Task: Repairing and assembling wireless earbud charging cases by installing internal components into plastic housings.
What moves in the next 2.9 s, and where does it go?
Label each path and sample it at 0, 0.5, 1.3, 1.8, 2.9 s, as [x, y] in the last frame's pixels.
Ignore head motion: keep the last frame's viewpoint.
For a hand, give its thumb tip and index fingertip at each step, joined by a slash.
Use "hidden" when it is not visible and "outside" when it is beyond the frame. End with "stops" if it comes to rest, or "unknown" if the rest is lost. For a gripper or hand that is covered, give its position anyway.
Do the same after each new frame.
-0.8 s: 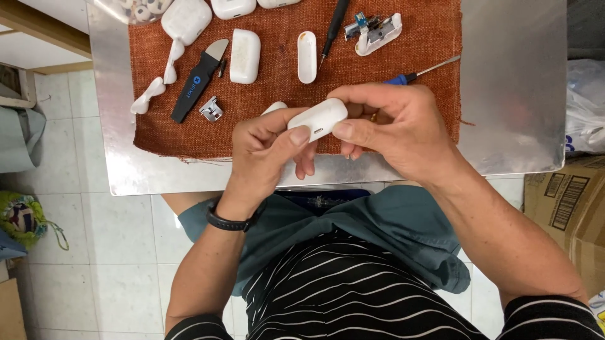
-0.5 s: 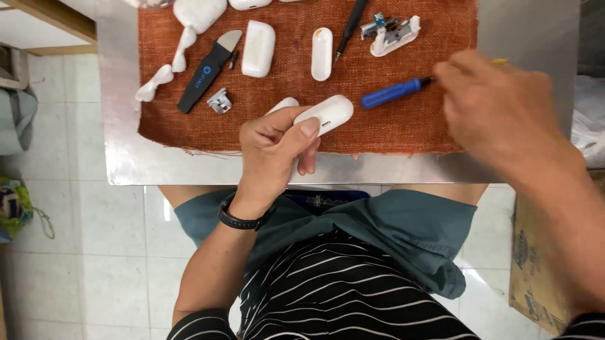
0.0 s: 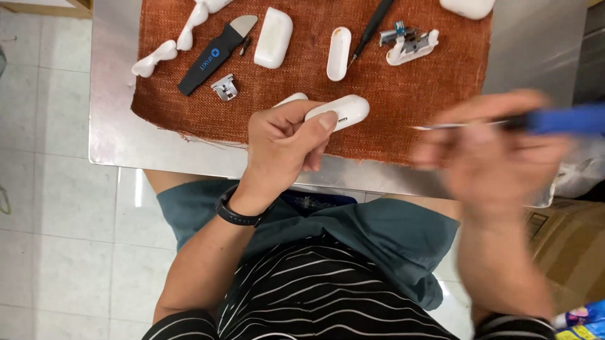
white earbud charging case: [337, 113] [340, 111] [343, 121] [352, 117] [348, 124]
blue-handled screwdriver: [534, 121] [440, 141] [439, 124] [441, 111] [439, 145]
left hand: [330, 117]/[340, 122] [336, 118]/[343, 112] [346, 120]/[338, 138] [355, 111]/[350, 130] [343, 119]/[337, 143]
right hand: [460, 117]/[460, 116] [377, 124]/[376, 127] [373, 121]/[381, 127] [389, 111]/[391, 119] [388, 132]/[384, 136]

